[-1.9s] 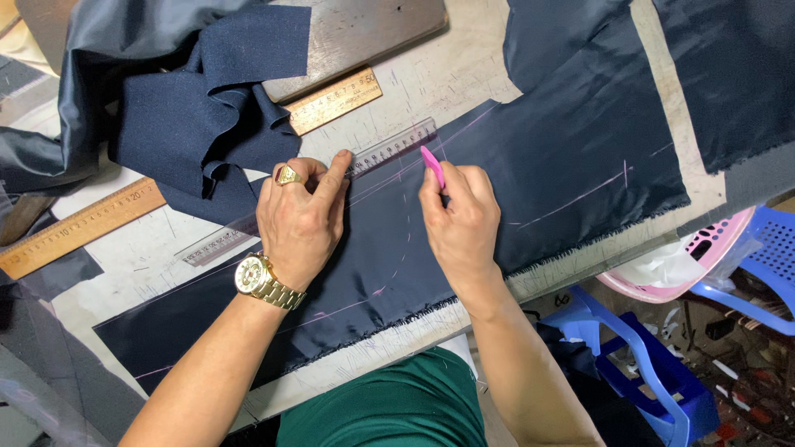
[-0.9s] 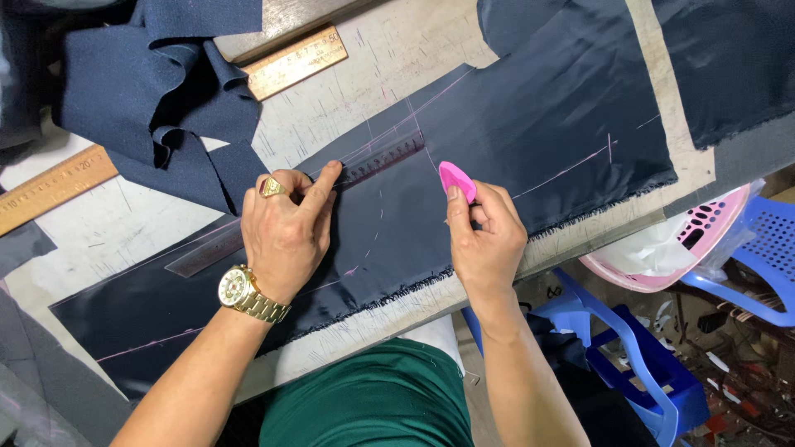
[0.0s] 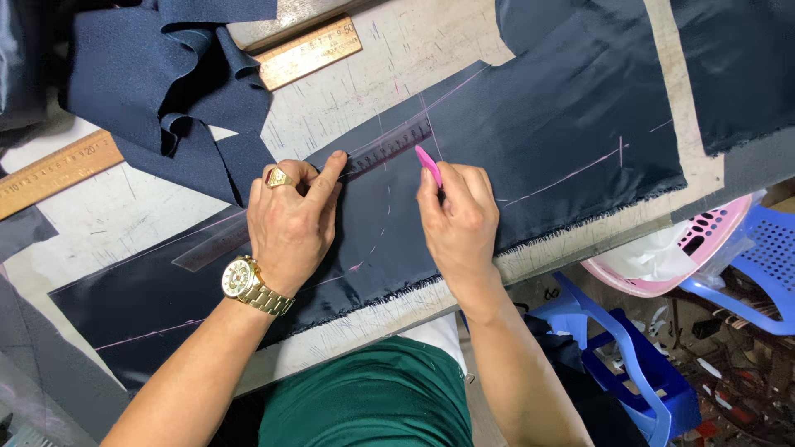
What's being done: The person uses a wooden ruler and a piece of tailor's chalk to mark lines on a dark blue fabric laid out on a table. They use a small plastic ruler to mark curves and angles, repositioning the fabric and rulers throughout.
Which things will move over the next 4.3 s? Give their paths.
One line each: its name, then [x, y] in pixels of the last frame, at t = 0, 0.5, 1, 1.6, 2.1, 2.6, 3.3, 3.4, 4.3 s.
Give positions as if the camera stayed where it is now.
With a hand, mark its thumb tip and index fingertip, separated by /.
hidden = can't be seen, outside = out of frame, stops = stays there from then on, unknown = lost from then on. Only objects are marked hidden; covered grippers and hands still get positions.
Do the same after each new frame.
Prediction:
clear plastic ruler: [363, 161] [385, 212] [387, 212] [386, 214] [385, 213] [383, 227] [418, 245] [417, 243] [411, 243]
pink tailor's chalk: [429, 165] [494, 201] [499, 199] [453, 198] [445, 197] [468, 223] [516, 197] [510, 197] [466, 214]
left hand: [333, 183]/[342, 157] [360, 238]/[367, 215] [364, 235]/[368, 213] [364, 234]/[366, 210] [363, 234]/[366, 210] [364, 246]/[365, 225] [404, 270]/[401, 250] [404, 269]/[401, 249] [399, 268]/[395, 248]
right hand: [430, 170]/[432, 168] [494, 212]/[494, 206] [501, 207]/[502, 196] [454, 204]/[455, 199] [448, 203]/[447, 200] [465, 220]/[465, 224] [518, 202]/[517, 197] [511, 204]/[510, 198] [471, 218]/[470, 219]

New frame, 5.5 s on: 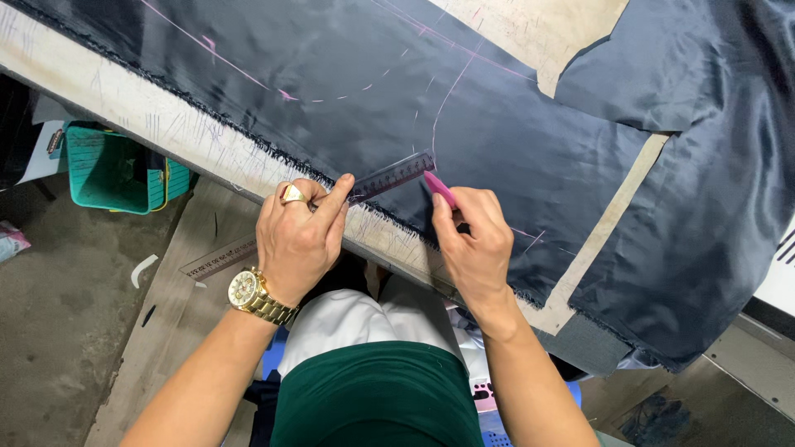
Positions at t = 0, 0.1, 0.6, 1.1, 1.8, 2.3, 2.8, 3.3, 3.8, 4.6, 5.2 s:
clear plastic ruler: [366, 187] [366, 187] [366, 186] [388, 232] [390, 234] [389, 234] [393, 243] [425, 254] [426, 252] [425, 257] [458, 265]
pink tailor's chalk: [439, 189] [433, 188] [429, 188] [487, 228] [487, 209] [444, 216] [475, 239] [513, 231] [476, 232] [495, 245] [556, 225]
left hand: [342, 201]/[349, 180] [342, 201]/[350, 180] [340, 200]/[348, 178] [364, 250]/[369, 228] [372, 256]/[373, 234] [371, 256]/[373, 234] [377, 267]/[375, 241] [414, 281]/[412, 254] [414, 280]/[413, 254] [415, 284]/[411, 258] [447, 295]/[446, 271]
right hand: [439, 196]/[438, 194] [433, 193]/[432, 193] [428, 191]/[428, 193] [488, 231]/[487, 231] [487, 216]/[487, 214] [447, 218]/[448, 223] [473, 240]/[477, 245] [515, 235]/[515, 235] [479, 235]/[481, 238] [495, 244]/[496, 245] [557, 230]/[557, 228]

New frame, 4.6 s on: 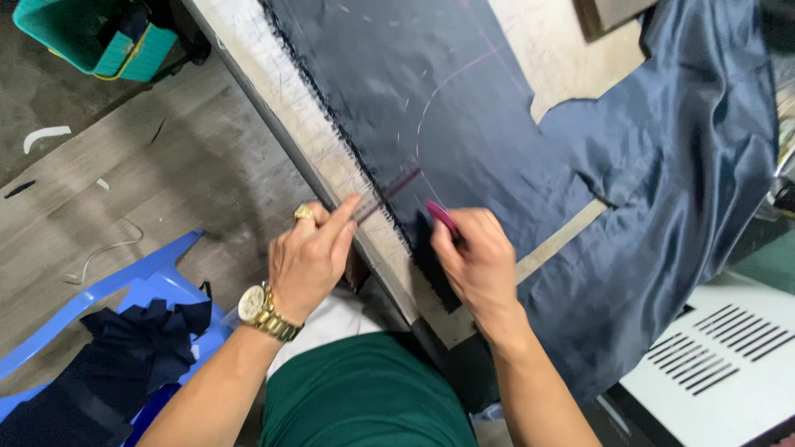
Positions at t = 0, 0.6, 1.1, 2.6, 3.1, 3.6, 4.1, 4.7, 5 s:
clear plastic ruler: [371, 202] [398, 229] [399, 229] [425, 263] [427, 263] [424, 261] [455, 290] stops
pink tailor's chalk: [441, 217] [499, 227] [451, 226] [502, 259] [474, 256] [477, 263] [535, 289] [500, 292] [498, 290]
left hand: [349, 224]/[358, 197] [374, 251]/[384, 228] [374, 250]/[386, 227] [406, 284]/[411, 259] [408, 284]/[414, 259] [405, 284]/[411, 260] [432, 311]/[441, 288] stops
right hand: [441, 217]/[441, 218] [497, 232]/[498, 230] [452, 229]/[451, 231] [503, 265]/[503, 265] [475, 259]/[475, 259] [479, 265]/[479, 266] [532, 292]/[534, 292] [501, 296]/[502, 297] [500, 294]/[500, 294]

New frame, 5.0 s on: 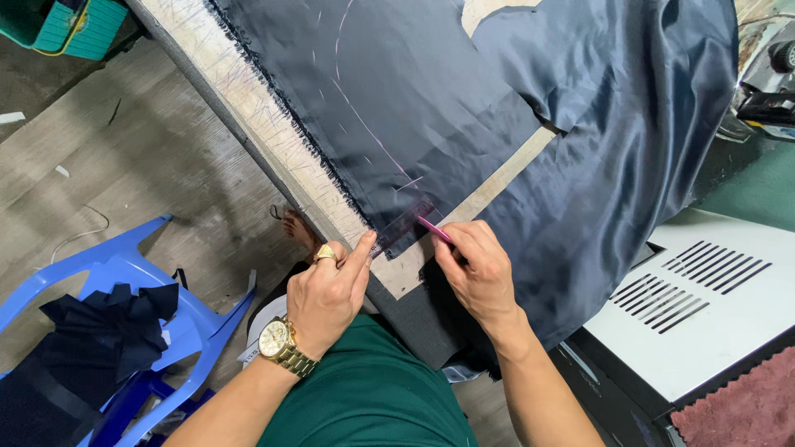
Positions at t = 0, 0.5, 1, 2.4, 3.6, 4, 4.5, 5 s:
clear plastic ruler: [386, 233] [387, 234] [375, 220] outside stops
pink tailor's chalk: [434, 230] [433, 229] [442, 242] [388, 129] [506, 105] [681, 120] [766, 181] [468, 219]
long wooden ruler: hidden hidden hidden outside outside outside [782, 5] [342, 116]
left hand: [363, 257]/[374, 233] [363, 257]/[373, 233] [348, 248]/[359, 222] outside [355, 44]/[353, 16] outside outside [388, 196]/[389, 185]
right hand: [436, 234]/[435, 233] [435, 235]/[435, 235] [441, 245]/[442, 247] [384, 129]/[385, 140] [510, 108]/[494, 120] [682, 117]/[667, 126] [776, 178]/[747, 185] [470, 220]/[463, 230]

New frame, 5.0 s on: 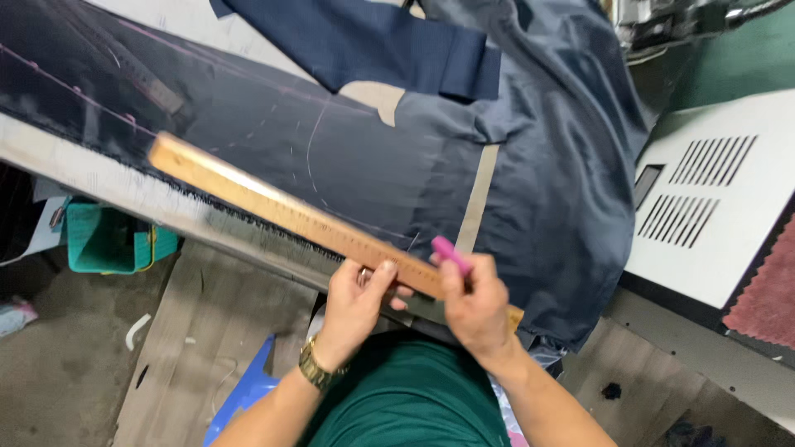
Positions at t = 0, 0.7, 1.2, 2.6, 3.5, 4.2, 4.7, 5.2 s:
pink tailor's chalk: [451, 255] [498, 238] [493, 235] [553, 116] [491, 215] [482, 231] [476, 233] [467, 233]
long wooden ruler: [333, 235] [306, 248] [301, 246] [294, 247] stops
large dark blue satin fabric: [565, 112] [565, 112] [565, 112] [534, 97] [555, 138] stops
left hand: [393, 264]/[392, 252] [352, 252]/[336, 255] [349, 252]/[332, 256] [343, 255]/[324, 259] [346, 248]/[330, 252] stops
right hand: [452, 255]/[453, 264] [493, 244]/[489, 240] [489, 240]/[484, 236] [554, 122]/[558, 117] [490, 222]/[484, 222] [480, 238]/[476, 230] [475, 240]/[472, 231] [464, 240]/[461, 232]

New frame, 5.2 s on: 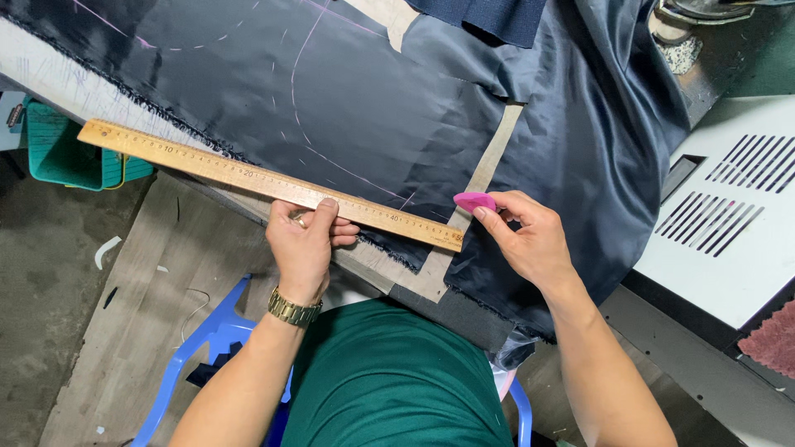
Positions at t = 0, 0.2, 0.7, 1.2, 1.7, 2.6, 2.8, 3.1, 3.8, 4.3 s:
pink tailor's chalk: [475, 201] [472, 202] [434, 209] [401, 205] [460, 220] [410, 210] [410, 210] [408, 210] [381, 200] [380, 201]
long wooden ruler: [271, 185] [271, 185] [269, 184] [266, 183] [266, 184] [245, 177] [240, 173] [239, 173] [209, 161] [204, 150]
left hand: [332, 199]/[314, 202] [332, 199]/[314, 202] [332, 199]/[314, 202] [331, 199]/[314, 203] [329, 199]/[313, 203] [311, 193]/[296, 197] [303, 190]/[288, 194] [303, 190]/[288, 193] [286, 184]/[271, 187] [271, 172]/[257, 175]
right hand: [470, 209]/[468, 199] [469, 209]/[468, 200] [432, 215]/[429, 205] [403, 212]/[403, 203] [456, 227]/[453, 219] [415, 215]/[413, 211] [416, 217]/[414, 212] [410, 216]/[409, 211] [382, 207]/[383, 201] [384, 208]/[386, 203]

